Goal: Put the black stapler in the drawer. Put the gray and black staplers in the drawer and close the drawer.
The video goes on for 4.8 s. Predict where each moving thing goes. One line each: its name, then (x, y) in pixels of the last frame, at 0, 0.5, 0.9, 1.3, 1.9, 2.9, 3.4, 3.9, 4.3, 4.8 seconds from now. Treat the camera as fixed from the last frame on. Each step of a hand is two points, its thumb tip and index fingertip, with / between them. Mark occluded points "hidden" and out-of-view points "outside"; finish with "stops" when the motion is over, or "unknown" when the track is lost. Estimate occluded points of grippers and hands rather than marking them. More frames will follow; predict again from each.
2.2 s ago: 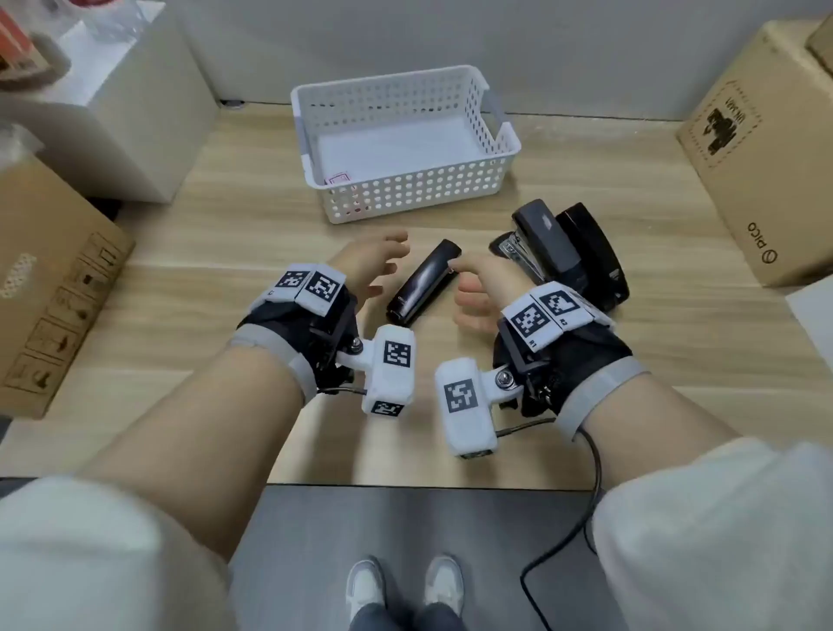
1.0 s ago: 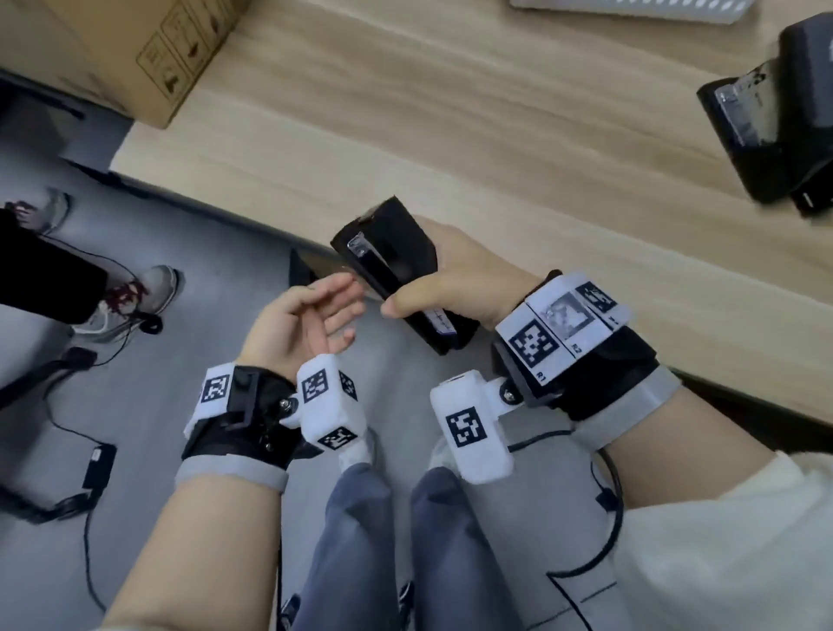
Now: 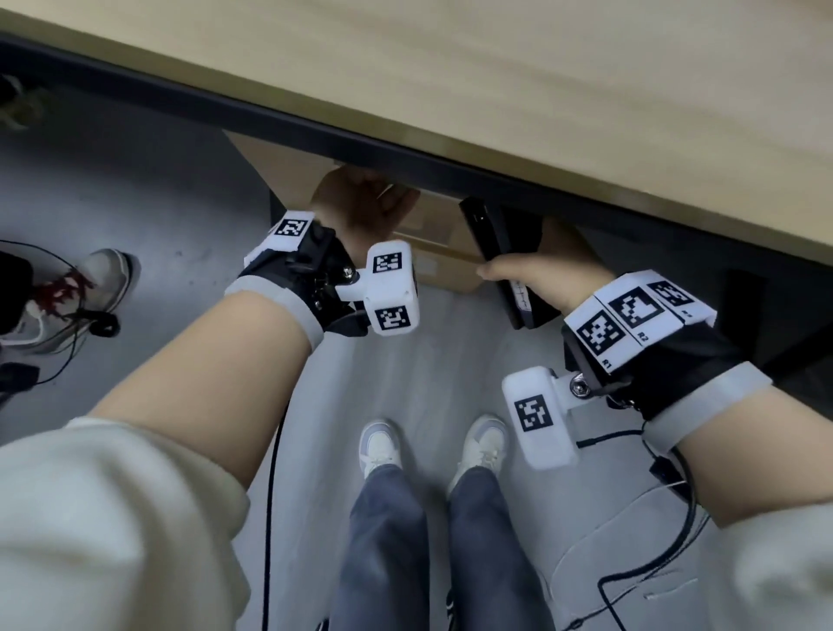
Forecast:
small black stapler: (510, 258) (472, 285) (373, 287) (279, 308) (256, 339) (263, 334) stops
drawer with wooden front and white handle: (410, 221) (332, 249) (329, 302) (337, 327) (344, 340) (340, 373) stops
left hand: (376, 175)/(396, 166) (311, 271)/(337, 306) (307, 380)/(327, 387) (292, 484)/(305, 481) (285, 518)/(281, 519) (143, 440)/(130, 500) outside outside outside outside
right hand: (473, 266)/(477, 251) (426, 287)/(429, 246) (305, 286)/(360, 263) (205, 297)/(286, 290) (220, 334)/(294, 318) (167, 284)/(180, 284) unknown

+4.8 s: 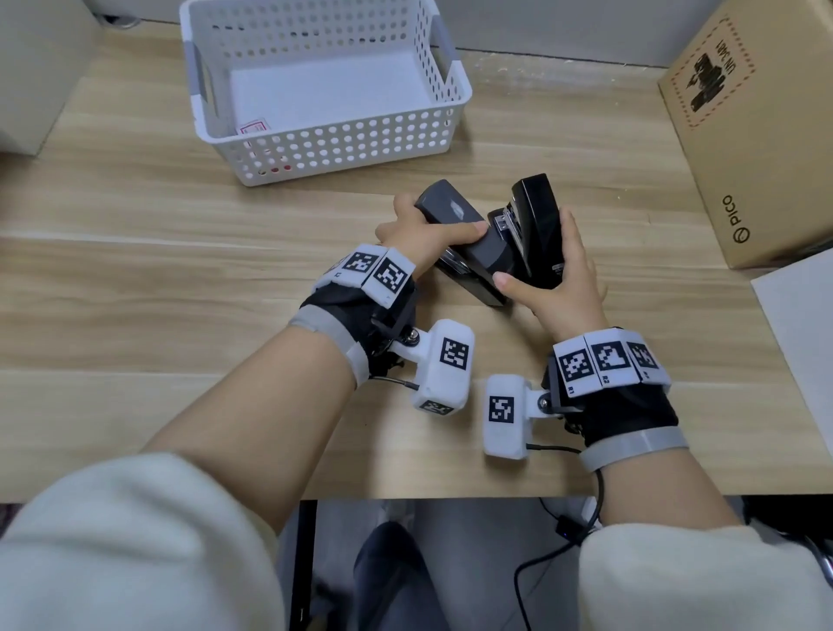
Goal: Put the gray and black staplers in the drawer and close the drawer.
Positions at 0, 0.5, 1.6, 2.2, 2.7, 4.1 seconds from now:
gray stapler: (466, 242) (351, 276) outside (139, 599) (146, 584) (131, 610)
large black stapler: (535, 233) (513, 272) outside (227, 577) (226, 570) (187, 610)
drawer with wooden front and white handle: (135, 597) (135, 597) (135, 597) (135, 597) (135, 597) (121, 607)
left hand: (499, 221)/(438, 207) (359, 238)/(345, 227) outside/(105, 592) (192, 557)/(189, 552) (186, 556)/(193, 527) outside
right hand: (494, 271)/(561, 207) (486, 297)/(492, 290) outside/(180, 625) (210, 589)/(258, 540) (206, 588)/(248, 545) outside

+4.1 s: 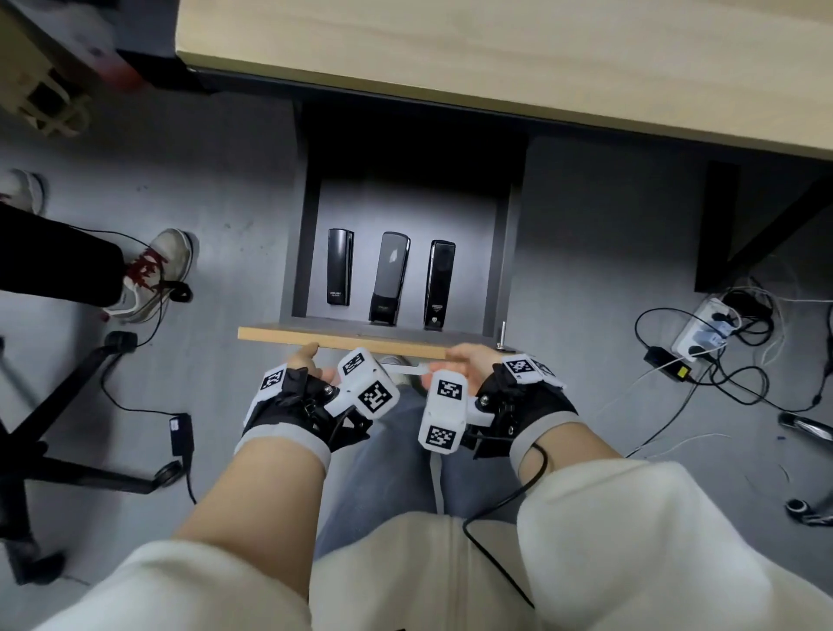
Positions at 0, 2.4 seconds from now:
drawer with wooden front and white handle: (397, 260) (435, 153)
left hand: (320, 340)/(328, 354) (392, 144)/(399, 130)
right hand: (447, 353)/(436, 367) (498, 162)/(482, 153)

